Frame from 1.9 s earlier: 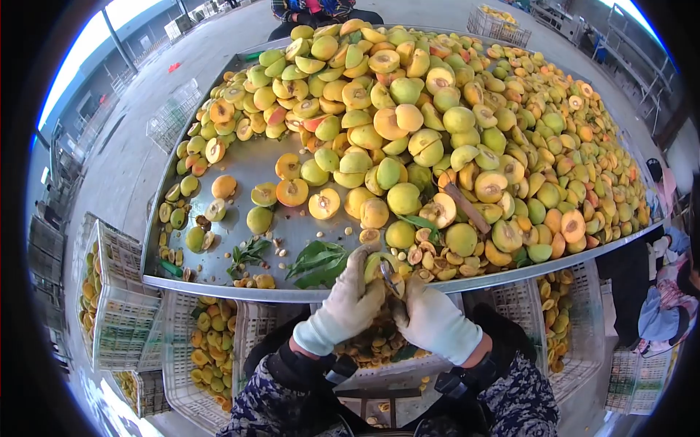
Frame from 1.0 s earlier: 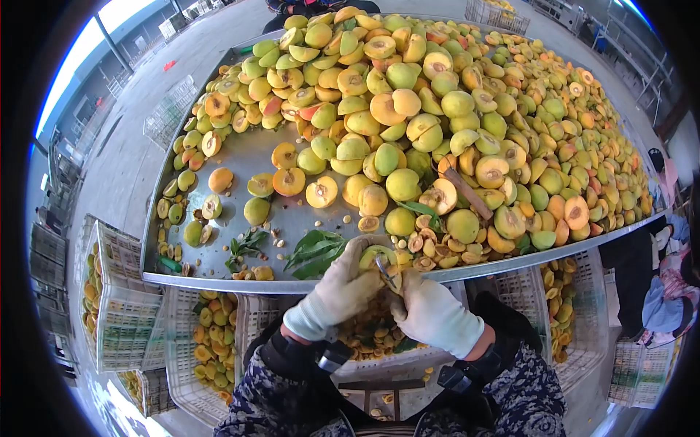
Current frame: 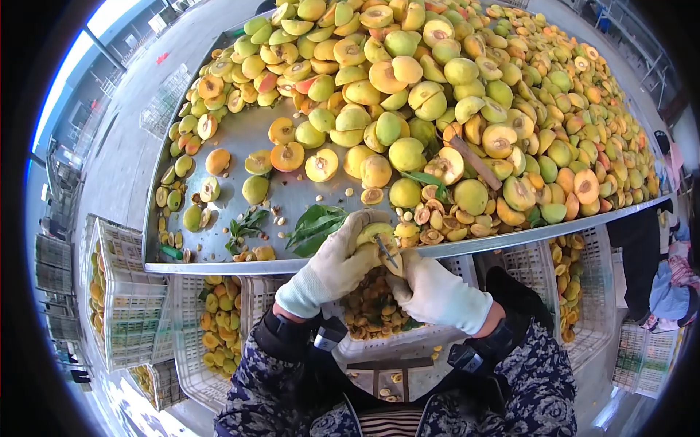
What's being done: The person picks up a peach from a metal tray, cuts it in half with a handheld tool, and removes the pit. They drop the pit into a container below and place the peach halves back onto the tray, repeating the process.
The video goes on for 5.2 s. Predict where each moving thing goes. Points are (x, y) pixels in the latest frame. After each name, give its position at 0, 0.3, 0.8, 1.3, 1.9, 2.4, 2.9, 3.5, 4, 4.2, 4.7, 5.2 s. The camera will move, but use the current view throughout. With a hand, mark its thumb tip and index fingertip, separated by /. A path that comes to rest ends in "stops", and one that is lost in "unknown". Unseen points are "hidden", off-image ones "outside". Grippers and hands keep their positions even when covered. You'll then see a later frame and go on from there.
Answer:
wooden-handled pitting knife: (390, 259) (395, 260) (400, 262) (392, 333) outside (414, 324) (393, 251) (400, 227) (393, 247) (400, 241) (401, 268) (422, 329)
green-yellow peach half: (375, 237) (378, 236) (389, 234) (384, 282) (318, 429) hidden hidden hidden hidden hidden hidden hidden
green-yellow peach half: (255, 189) (255, 189) (255, 189) (255, 189) (255, 189) (236, 200) (334, 216) (386, 220) (379, 229) (385, 219) (394, 236) (217, 313)
left hand: (372, 250)/(381, 218) (373, 249)/(376, 213) (377, 250)/(389, 209) (369, 292)/(383, 230) outside/(296, 379) (232, 224)/(224, 212) (293, 245)/(308, 178) (381, 240)/(368, 185) (364, 247)/(385, 195) (373, 228)/(368, 191) (385, 245)/(387, 215) (210, 330)/(192, 311)
right hand: (392, 282)/(397, 267) (389, 287)/(383, 275) (396, 285)/(392, 296) (424, 349)/(392, 374) outside (418, 337)/(426, 319) (397, 276)/(389, 272) (400, 255)/(405, 243) (388, 269)/(386, 269) (392, 259)/(392, 262) (403, 290)/(402, 283) (429, 336)/(433, 324)

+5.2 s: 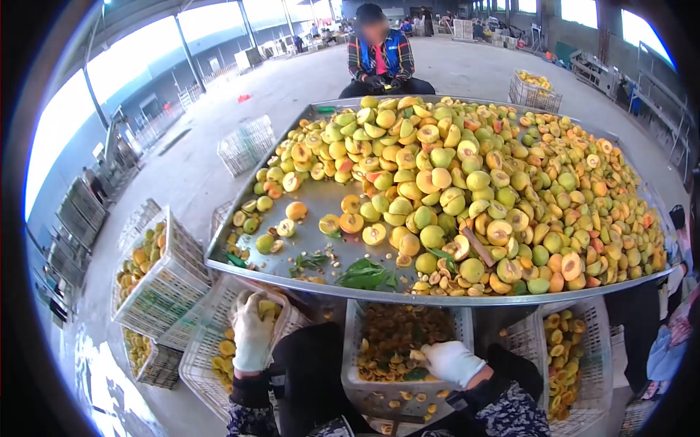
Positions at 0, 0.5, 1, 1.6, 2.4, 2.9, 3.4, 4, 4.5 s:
wooden-handled pitting knife: (419, 356) (441, 317) (433, 279) (417, 282) (419, 290) (416, 289) (404, 296) (435, 306) (450, 153)
yellow peach half: (374, 234) (383, 233) (422, 260) (406, 264) (412, 271) (412, 272) (411, 279) hidden hidden
left hand: (266, 309)/(261, 291) (389, 226)/(381, 226) (423, 265)/(421, 247) (404, 271)/(408, 249) (409, 277)/(419, 260) (409, 278)/(416, 261) (401, 271)/(419, 268) (266, 243)/(258, 231) (376, 160)/(369, 149)
right hand: (423, 362)/(428, 354) (439, 325)/(442, 315) (429, 292)/(433, 282) (412, 295)/(424, 284) (413, 303)/(414, 309) (410, 296)/(412, 301) (421, 300)/(406, 322) (419, 320)/(429, 313) (446, 157)/(454, 155)

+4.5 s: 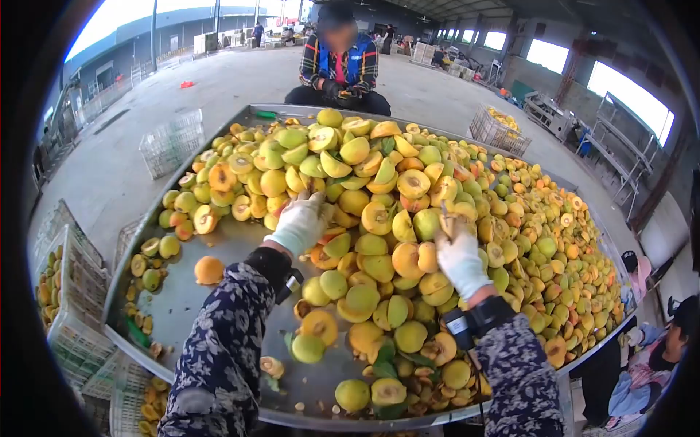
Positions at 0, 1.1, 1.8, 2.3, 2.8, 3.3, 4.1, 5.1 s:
wooden-handled pitting knife: (447, 223) (297, 255) outside (436, 426) (447, 411) (412, 423) (404, 424) (385, 429)
yellow peach half: hidden hidden outside (399, 420) (394, 413) stops
heap of peach halves: (383, 235) (295, 272) (347, 271) stops
left hand: (332, 214)/(322, 193) (250, 312)/(248, 290) (311, 430)/(335, 416) (378, 402)/(409, 402) (397, 420)/(389, 379) (403, 431)/(391, 401) (397, 423)/(388, 390) (394, 400)/(396, 393)
right hand: (442, 229)/(450, 225) (291, 267)/(299, 248) outside (429, 434)/(432, 415) (444, 421)/(430, 411) outside/(413, 423) outside/(410, 432) outside/(389, 433)

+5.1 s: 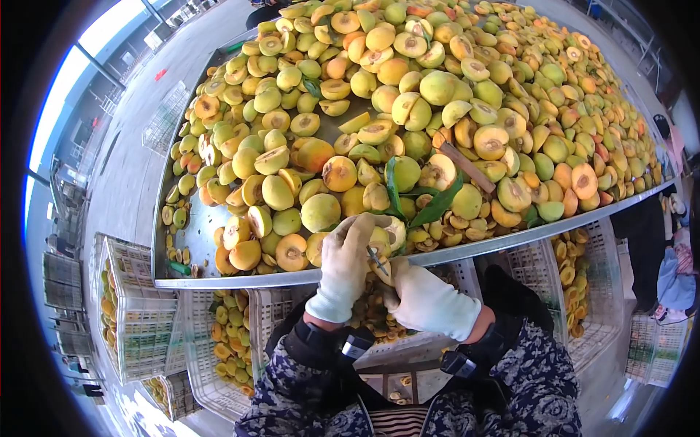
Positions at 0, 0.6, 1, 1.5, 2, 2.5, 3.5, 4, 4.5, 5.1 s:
wooden-handled pitting knife: (381, 268) (395, 262) (400, 263) (380, 313) (383, 352) (492, 289) (481, 272) (411, 222) (380, 223) (417, 223)
yellow peach half: (375, 241) (381, 230) (386, 237) (373, 275) (403, 304) (459, 332) (403, 281) (172, 398) hidden hidden
pale green peach half: (392, 233) (392, 233) (392, 233) (392, 233) (392, 233) (392, 233) (392, 233) (392, 233) (380, 236) (407, 216)
left hand: (369, 220)/(382, 219) (381, 242)/(376, 201) (380, 253)/(373, 208) (356, 296)/(357, 237) (369, 340)/(374, 295) (414, 308)/(419, 296) (409, 270)/(413, 257) (189, 364)/(168, 340) (362, 282)/(366, 261) (361, 214)/(383, 196)
right hand: (385, 291)/(388, 274) (388, 286)/(389, 288) (391, 285)/(395, 282) (400, 318)/(378, 343) (377, 367)/(377, 363) (490, 300)/(498, 293) (476, 285)/(477, 264) (406, 243)/(422, 229) (379, 250)/(392, 230) (400, 229)/(405, 221)

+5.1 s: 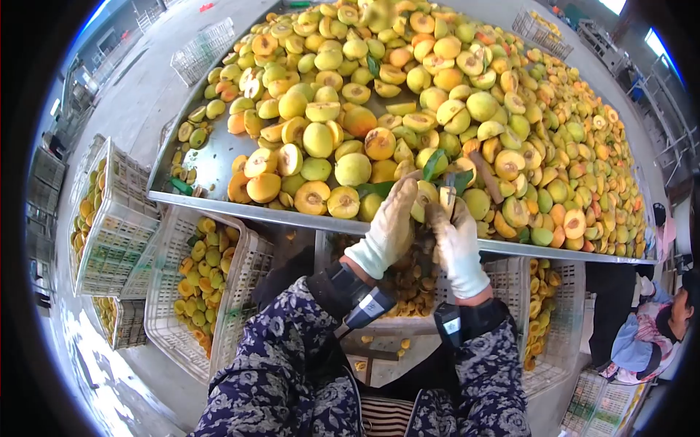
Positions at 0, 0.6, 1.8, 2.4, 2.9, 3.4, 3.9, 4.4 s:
wooden-handled pitting knife: (447, 199) (431, 195) (407, 220) (412, 209) (420, 218) (429, 243) (410, 295) (467, 234)
pale green peach half: (423, 201) (400, 208) (390, 215) (395, 199) (408, 204) (417, 212) hidden hidden
green-yellow peach half: (352, 169) (352, 169) (352, 169) (352, 169) (352, 169) (352, 169) (352, 169) (404, 191)
left hand: (404, 177)/(419, 172) (386, 162)/(410, 164) (401, 184)/(410, 180) (397, 192)/(404, 164) (402, 198)/(415, 174) (418, 213)/(426, 190) (281, 220)/(267, 195) (394, 169)/(408, 160)
right hand: (435, 198)/(436, 195) (434, 203)/(425, 219) (404, 237)/(410, 232) (406, 221)/(402, 234) (419, 229)/(408, 249) (449, 247)/(415, 273) (422, 305)/(424, 294) (476, 251)/(453, 250)

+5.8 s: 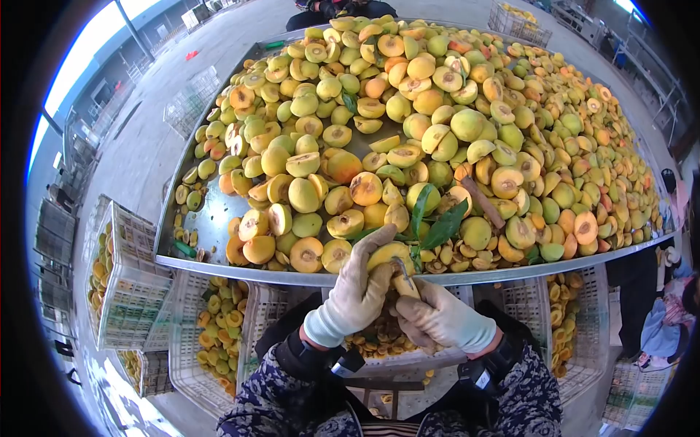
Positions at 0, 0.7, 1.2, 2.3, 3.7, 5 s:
wooden-handled pitting knife: (404, 282) (412, 288) (412, 281) (412, 302) (435, 321) (400, 272)
green-yellow peach half: (390, 260) (399, 263) (401, 254) (407, 271) hidden hidden
yellow peach half: (336, 256) (336, 256) (336, 256) hidden (342, 258) (382, 256)
left hand: (384, 268)/(386, 233) (389, 272)/(391, 235) (389, 271)/(393, 231) (393, 285)/(401, 244) (368, 242)/(337, 223) (374, 262)/(376, 228)
right hand: (396, 306)/(391, 308) (405, 307)/(401, 317) (410, 295)/(404, 311) (400, 321)/(405, 316) (443, 334)/(450, 320) (395, 294)/(403, 280)

